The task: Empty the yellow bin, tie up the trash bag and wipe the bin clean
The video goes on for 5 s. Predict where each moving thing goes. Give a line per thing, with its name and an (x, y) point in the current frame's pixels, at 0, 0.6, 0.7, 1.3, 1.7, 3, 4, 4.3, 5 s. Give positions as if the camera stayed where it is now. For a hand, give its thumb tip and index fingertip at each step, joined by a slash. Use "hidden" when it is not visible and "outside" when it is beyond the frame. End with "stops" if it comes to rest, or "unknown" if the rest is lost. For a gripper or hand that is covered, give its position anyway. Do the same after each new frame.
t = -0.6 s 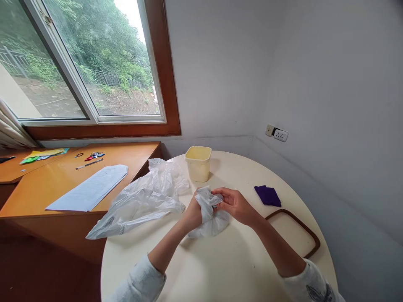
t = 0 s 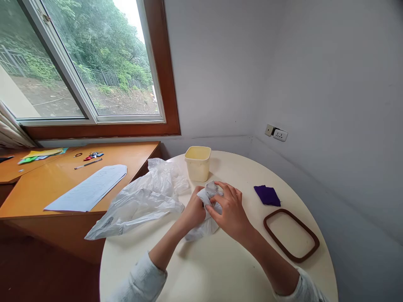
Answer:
small filled white trash bag: (207, 217) (203, 225) (204, 230) (208, 228) (210, 222) (238, 162) stops
left hand: (208, 205)/(214, 200) (214, 206)/(212, 208) (209, 197)/(212, 196) (212, 206)/(214, 192) (209, 207)/(207, 199) (201, 206)/(206, 208) (198, 213)/(205, 211) (199, 211)/(205, 212) (199, 209)/(204, 210)
right hand: (209, 205)/(211, 206) (218, 199)/(215, 202) (218, 202)/(214, 203) (214, 198)/(214, 184) (220, 190)/(219, 192) (241, 156)/(245, 153) (202, 164)/(199, 161) stops

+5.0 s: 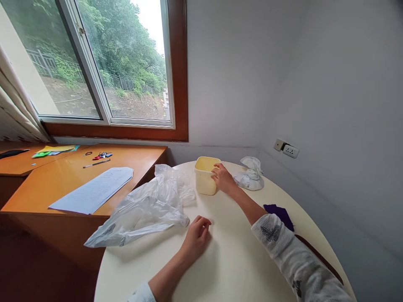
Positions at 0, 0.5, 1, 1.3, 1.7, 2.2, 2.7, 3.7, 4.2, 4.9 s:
yellow plastic bin: (207, 174) (218, 197) (216, 213) (216, 213) (221, 220) (221, 220) (220, 220) (221, 220) (222, 224) (226, 224)
purple cloth: (280, 215) (280, 215) (280, 215) (277, 212) (273, 208) (271, 201) (212, 232) (212, 214) (212, 208) (209, 229)
left hand: (207, 226)/(212, 227) (209, 223)/(189, 193) (216, 235)/(196, 193) (215, 235)/(195, 193) (218, 248)/(199, 199) (217, 248)/(198, 200) (218, 245)/(198, 201) (221, 252)/(200, 203) (221, 252)/(200, 204) (222, 255)/(203, 207)
right hand: (214, 176)/(210, 174) (236, 207)/(229, 205) (238, 231)/(230, 226) (263, 200)/(259, 203) (275, 212)/(275, 212) (276, 195)/(270, 193) (234, 199)/(226, 192) unknown

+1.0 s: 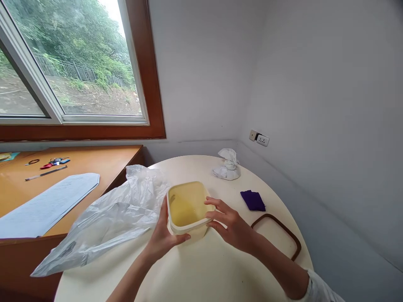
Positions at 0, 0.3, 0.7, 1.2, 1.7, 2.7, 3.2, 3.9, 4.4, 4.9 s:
yellow plastic bin: (190, 211) (191, 210) (195, 216) (195, 217) (195, 216) (196, 216) (196, 220) (201, 220) (201, 222) (201, 216)
purple cloth: (253, 200) (250, 198) (247, 196) (243, 189) (185, 231) (188, 211) (189, 205) (184, 227) (200, 251) (201, 240)
left hand: (191, 233)/(169, 193) (191, 233)/(167, 194) (194, 245)/(170, 199) (194, 245)/(170, 200) (194, 242)/(169, 201) (197, 248)/(172, 203) (198, 248)/(172, 204) (199, 250)/(175, 207) (199, 246)/(178, 207) unknown
right hand: (212, 225)/(203, 222) (236, 190)/(234, 193) (250, 198)/(250, 198) (247, 184)/(242, 182) (204, 194)/(197, 188) unknown

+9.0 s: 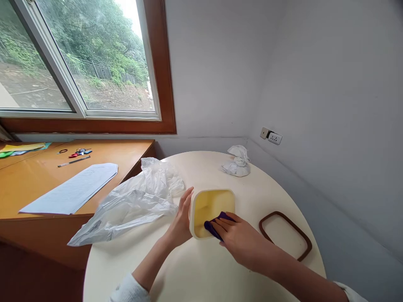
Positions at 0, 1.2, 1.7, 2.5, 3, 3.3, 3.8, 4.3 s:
yellow plastic bin: (212, 211) (217, 209) (219, 209) (209, 206) (215, 199) (217, 208) stops
purple cloth: (217, 225) (208, 225) (207, 210) (224, 222) (205, 218) (204, 224) (204, 212) (231, 226)
left hand: (206, 226)/(194, 193) (211, 230)/(195, 196) (208, 228)/(198, 195) (204, 228)/(188, 188) (209, 219)/(190, 195) (204, 217)/(194, 195) (203, 217)/(196, 195) (208, 220)/(197, 194)
right hand: (221, 240)/(210, 227) (214, 234)/(211, 239) (211, 227)/(209, 223) (232, 224)/(221, 225) (207, 224)/(202, 223) (207, 229)/(205, 234) (211, 218)/(210, 222) (245, 231)/(226, 230)

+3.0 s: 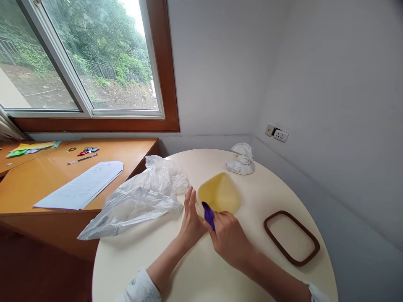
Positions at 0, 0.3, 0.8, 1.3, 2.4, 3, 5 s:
yellow plastic bin: (219, 197) (221, 206) (221, 208) (222, 209) (213, 200) (214, 198) (211, 196)
purple cloth: (208, 216) (208, 221) (207, 210) (235, 224) (249, 177) (189, 189) (236, 229)
right hand: (210, 222)/(205, 220) (210, 227)/(209, 232) (215, 216)/(214, 219) (250, 229)/(230, 228) (249, 175)/(243, 176) (198, 197)/(179, 190) (238, 218)/(228, 218)

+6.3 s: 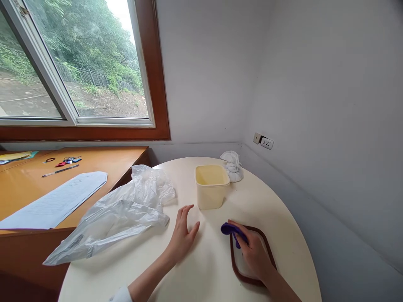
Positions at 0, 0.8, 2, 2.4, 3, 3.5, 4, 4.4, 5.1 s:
purple cloth: (233, 232) (219, 251) (194, 291) (188, 298) (193, 268) (191, 261) (188, 280) (193, 262) (196, 260)
brown bin rim ring: (253, 256) (248, 266) (210, 255) (205, 253) (204, 236) (192, 231) (184, 244) (200, 230) (194, 234)
left hand: (197, 221)/(195, 206) (203, 233)/(205, 229) (191, 249)/(204, 225) (186, 245)/(201, 221) (184, 218)/(191, 213) (179, 212)/(182, 214) (178, 216)/(181, 221) (183, 222)/(191, 217) (180, 213)/(184, 213)
right hand: (236, 235)/(227, 223) (229, 264)/(216, 247) outside/(189, 289) (194, 294)/(195, 296) (197, 266)/(193, 262) (198, 257)/(192, 255) (193, 278)/(188, 274) (196, 263)/(193, 256) (203, 255)/(197, 256)

